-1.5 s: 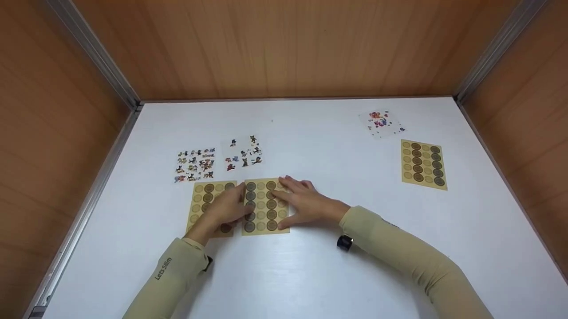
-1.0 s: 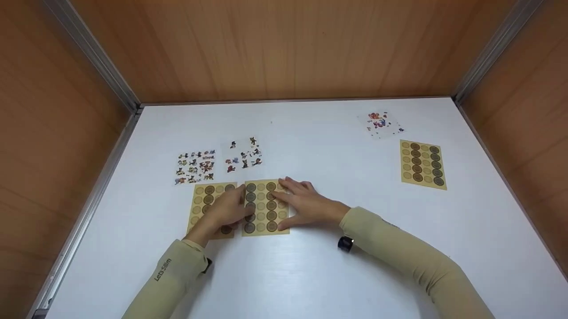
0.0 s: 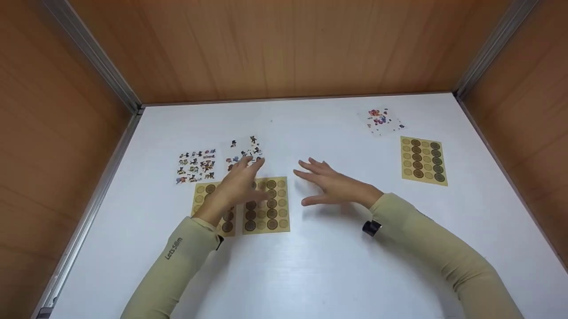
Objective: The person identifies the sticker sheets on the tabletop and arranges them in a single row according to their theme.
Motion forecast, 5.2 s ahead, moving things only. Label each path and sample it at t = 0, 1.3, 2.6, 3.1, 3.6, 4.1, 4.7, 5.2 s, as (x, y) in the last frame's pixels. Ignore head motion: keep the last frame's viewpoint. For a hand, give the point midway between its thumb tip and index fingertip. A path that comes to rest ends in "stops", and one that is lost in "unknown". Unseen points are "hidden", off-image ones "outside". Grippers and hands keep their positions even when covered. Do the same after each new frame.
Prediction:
left hand: (264, 177) (390, 160) (401, 165) stops

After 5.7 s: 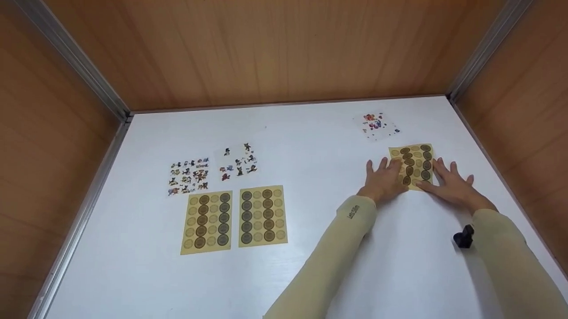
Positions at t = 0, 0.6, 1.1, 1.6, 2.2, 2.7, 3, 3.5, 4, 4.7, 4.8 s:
tan sheet of round stickers: (413, 167) (414, 166) (415, 165) (410, 159) (381, 158) (344, 176) (330, 187) (325, 192) (320, 201) (317, 206) (316, 207)
left hand: (401, 174) (401, 176) (399, 176) (394, 172) (363, 161) (327, 178) (311, 188) (304, 193) (299, 199) (290, 200) (290, 200)
right hand: (423, 171) (425, 163) (419, 152) (412, 149) (388, 149) (353, 169) (340, 180) (337, 181) (336, 187) (329, 194) (328, 195)

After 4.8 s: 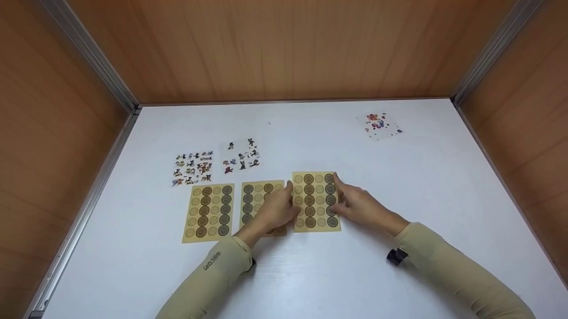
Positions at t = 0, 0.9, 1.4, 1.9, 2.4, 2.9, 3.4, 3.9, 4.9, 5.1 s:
left hand: (290, 194) (293, 201) (293, 199) (295, 204) (294, 212) stops
right hand: (328, 191) (324, 197) (323, 198) (321, 201) stops

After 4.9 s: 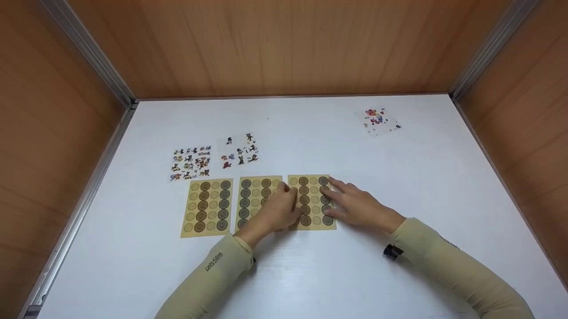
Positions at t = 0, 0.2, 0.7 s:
left hand: (298, 205) (297, 206) (284, 183)
right hand: (319, 200) (319, 199) (312, 183)

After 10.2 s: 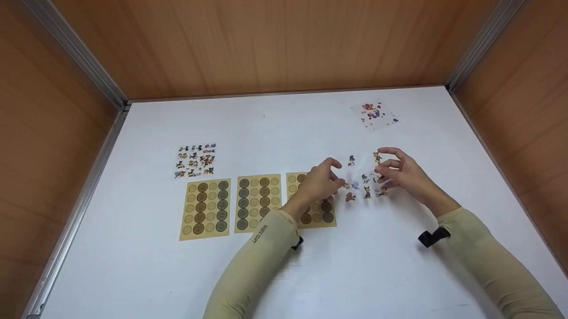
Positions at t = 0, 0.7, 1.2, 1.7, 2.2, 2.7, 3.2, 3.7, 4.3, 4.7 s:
clear sheet of sparse cartoon stickers: (365, 176) (363, 186) (362, 189) stops
left hand: (340, 175) (338, 181) (336, 183) (335, 183) (334, 181) (334, 181) (334, 182) (334, 182) (339, 179) (335, 163)
right hand: (372, 160) (371, 169) (369, 173) (369, 176) (368, 178) (367, 179) (366, 179) (366, 179) (367, 178) (362, 166)

